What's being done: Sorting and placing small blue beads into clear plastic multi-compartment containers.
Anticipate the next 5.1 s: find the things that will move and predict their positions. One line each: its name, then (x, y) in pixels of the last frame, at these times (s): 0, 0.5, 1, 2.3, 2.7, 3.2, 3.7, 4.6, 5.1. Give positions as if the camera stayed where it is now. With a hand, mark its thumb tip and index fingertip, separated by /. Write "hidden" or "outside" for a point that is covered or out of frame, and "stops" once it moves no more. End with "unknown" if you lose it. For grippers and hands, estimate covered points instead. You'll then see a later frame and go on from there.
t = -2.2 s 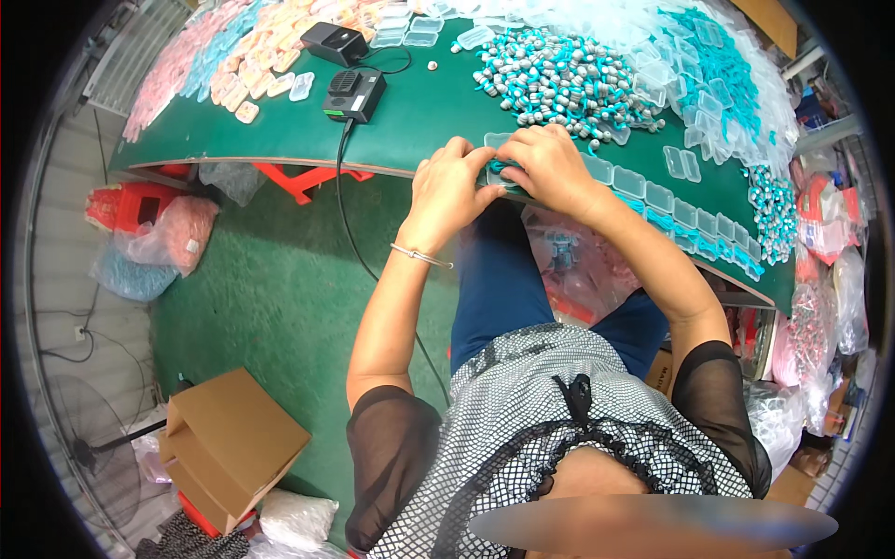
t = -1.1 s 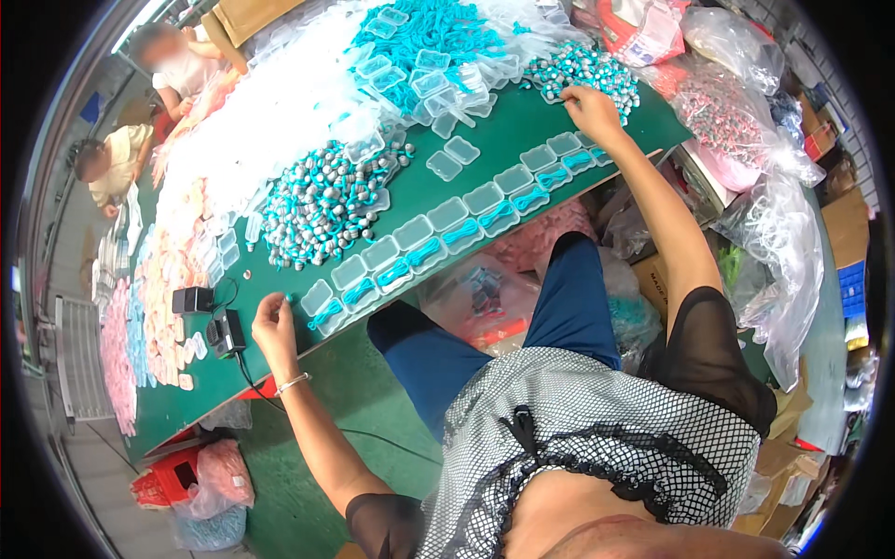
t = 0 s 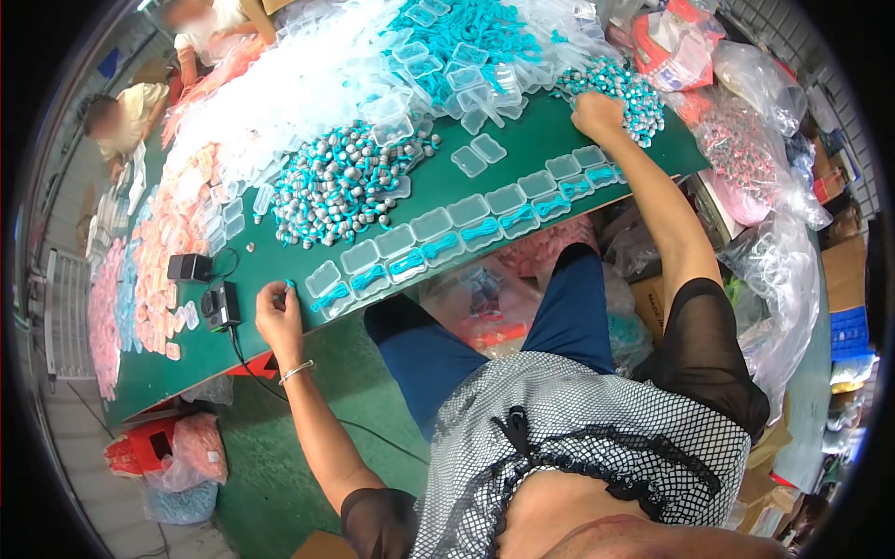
clear hinged plastic case: hidden (555, 119) (537, 120) (473, 143) stops
teal and grey bead: (289, 284) (290, 282) (291, 282) (303, 299) (326, 307) stops
teal and grey bead: hidden hidden hidden (498, 163) (341, 294) stops
teal and grey bead: hidden hidden hidden hidden hidden hidden (312, 237) (294, 263) (322, 266)
teal and grey bead: hidden hidden hidden hidden hidden hidden hidden (540, 116) (449, 197)
left hand: (288, 290)/(282, 287) (289, 288)/(283, 285) (290, 287)/(284, 284) (309, 303)/(303, 297) (335, 305)/(328, 300) (336, 308)/(332, 302) (307, 245)/(300, 239) (293, 267)/(288, 265) (320, 279)/(313, 272)
right hand: (582, 113)/(584, 112) (571, 114)/(580, 118) (550, 125)/(557, 131) (513, 161)/(512, 152) (354, 286)/(349, 281) (351, 287)/(350, 282) (391, 260)/(389, 258) (548, 118)/(544, 112) (465, 196)/(463, 186)

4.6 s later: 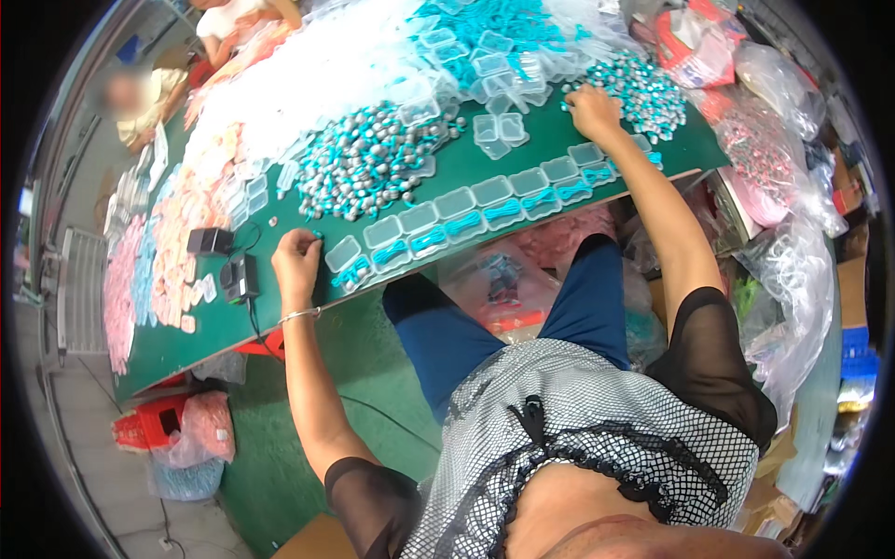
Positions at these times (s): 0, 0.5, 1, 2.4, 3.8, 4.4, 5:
teal and grey bead: (317, 238) (339, 245) (384, 258) stops
teal and grey bead: (566, 105) (476, 175) (399, 248) stops
teal and grey bead: hidden hidden hidden hidden hidden (392, 185) (387, 213)
left hand: (316, 241)/(311, 238) (343, 252)/(337, 244) (390, 262)/(387, 256) (371, 222)/(370, 209) (392, 224)/(389, 207) (387, 180)/(382, 179) (387, 218)/(384, 212)
right hand: (574, 107)/(571, 102) (491, 176)/(489, 166) (411, 250)/(409, 246) (460, 220)/(456, 217) (453, 213)/(443, 207) (584, 123)/(579, 118) (590, 116)/(588, 109)

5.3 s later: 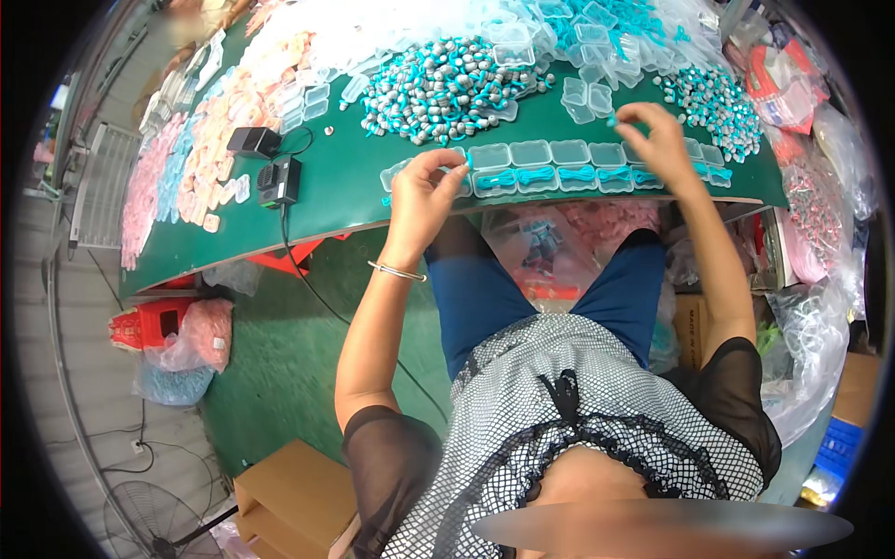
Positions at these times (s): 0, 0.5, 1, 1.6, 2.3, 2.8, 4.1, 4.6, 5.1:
teal and grey bead: (467, 162) (496, 184) stops
teal and grey bead: (613, 122) (506, 182) (502, 181) (514, 182) stops
teal and grey bead: hidden hidden hidden hidden (483, 129) (526, 175) (529, 177) (532, 183) (532, 183)
teal and grey bead: hidden hidden hidden hidden (673, 117) (570, 169) (547, 175) stops
left hand: (464, 172)/(462, 163) (494, 190)/(492, 185) (489, 192)/(484, 186) (482, 127)/(477, 118) (474, 140)/(467, 127) (517, 181)/(521, 170) (519, 177)/(520, 174) (490, 121)/(488, 117) (475, 115)/(478, 110)
right hand: (623, 128)/(621, 115) (517, 188)/(517, 182) (516, 185)/(512, 177) (546, 176)/(535, 167) (680, 119)/(675, 114) (579, 172)/(576, 165) (554, 182)/(555, 177) (581, 168)/(581, 163) (688, 117)/(688, 109)

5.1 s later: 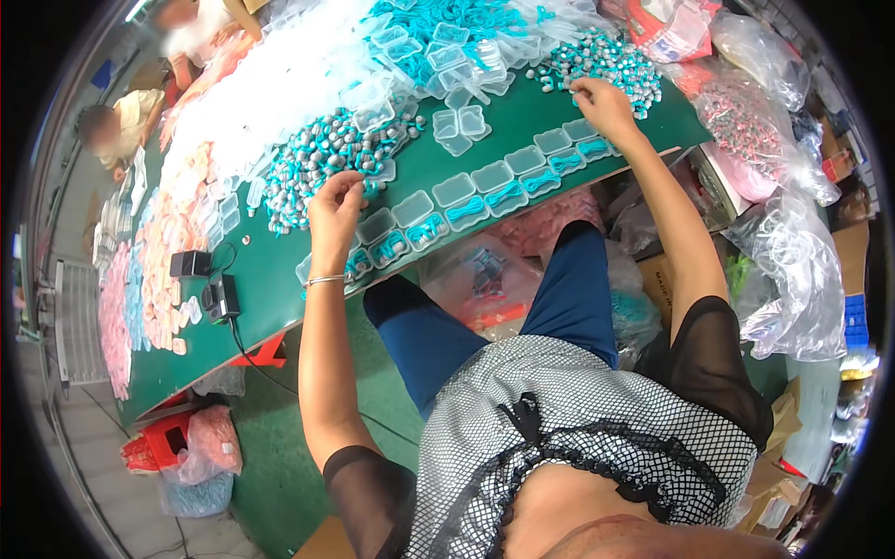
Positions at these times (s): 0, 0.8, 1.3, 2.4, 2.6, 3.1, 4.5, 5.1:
teal and grey bead: (362, 184) (406, 188) (435, 189) (458, 216) stops
teal and grey bead: hidden (545, 79) (542, 102) (474, 206) stops
teal and grey bead: hidden hidden hidden (409, 181) (408, 180) (408, 178) (504, 197) (504, 195)
left hand: (360, 186)/(362, 179) (403, 193)/(401, 184) (436, 192)/(431, 182) (455, 220)/(454, 214) (402, 186)/(404, 173) (410, 189)/(402, 175) (500, 210)/(499, 204) (502, 207)/(501, 203)
right hand: (575, 96)/(572, 88) (554, 90)/(552, 82) (544, 105)/(542, 99) (489, 211)/(484, 202) (502, 200)/(496, 191) (563, 102)/(559, 95) (525, 198)/(526, 192) (520, 197)/(527, 190)

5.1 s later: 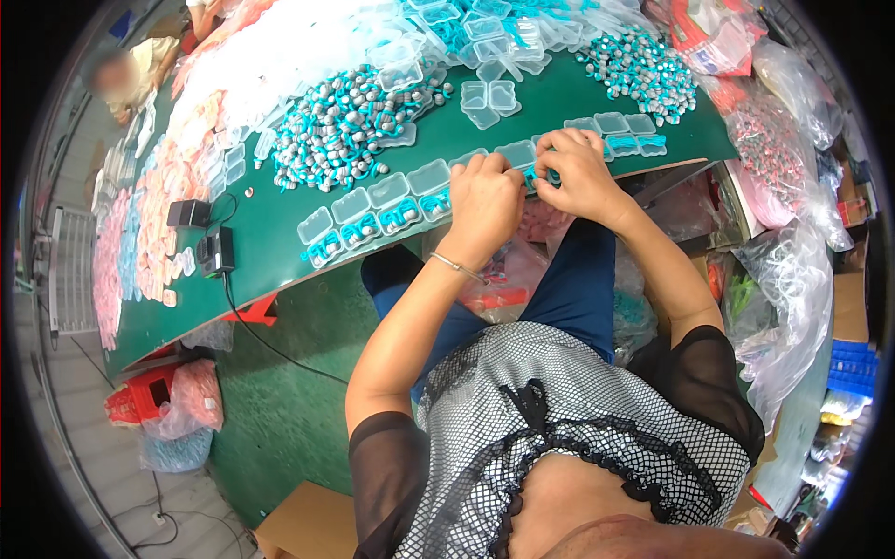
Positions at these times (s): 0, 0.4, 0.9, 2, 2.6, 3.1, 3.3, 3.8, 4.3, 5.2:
teal and grey bead: hidden hidden hidden (463, 142) (532, 149) (566, 163) (564, 164) (562, 164) (560, 167) (556, 173)
teal and grey bead: hidden hidden hidden hidden (580, 147) (572, 161) (571, 161) (570, 161) (574, 167) (574, 167)
left hand: (519, 189)/(518, 185) (481, 176)/(477, 165) (378, 170)/(379, 160) (466, 145)/(466, 132) (526, 156)/(529, 138) (558, 180)/(558, 172) (555, 180)/(556, 173) (550, 173)/(549, 174) (552, 171)/(560, 160) (390, 145)/(391, 133)
right hand: (539, 181)/(547, 176) (543, 178)/(549, 167) (568, 160)/(572, 156) (602, 85)/(594, 82) (589, 151)/(583, 132) (580, 180)/(581, 171) (580, 180)/(580, 170) (580, 179)/(577, 167) (591, 165)/(591, 156) (609, 96)/(609, 85)

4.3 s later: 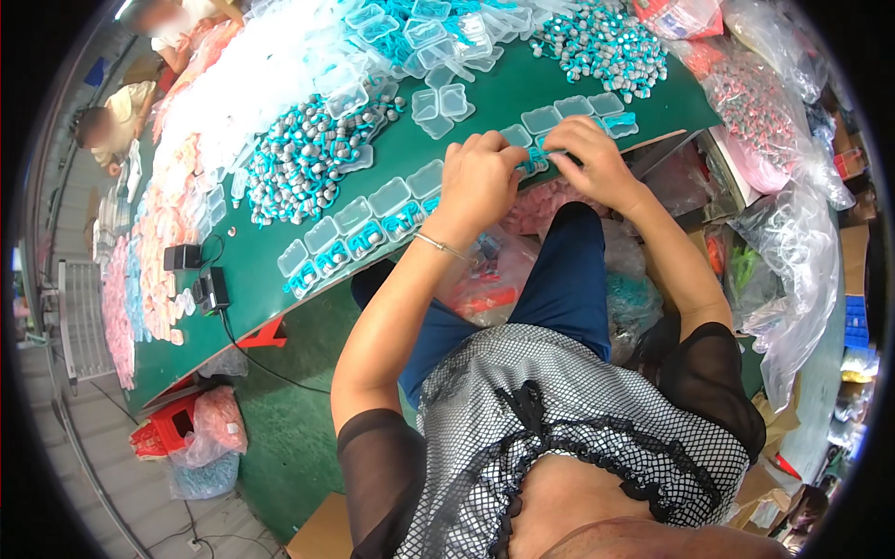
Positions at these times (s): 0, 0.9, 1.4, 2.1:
teal and grey bead: hidden (567, 79) (566, 109) (567, 126)
left hand: (514, 171)/(521, 158) (353, 168)/(352, 156) (353, 161)/(357, 157) (349, 154)/(361, 149)
right hand: (556, 158)/(553, 148) (571, 80)/(570, 68) (572, 112)/(565, 97) (574, 133)/(568, 120)

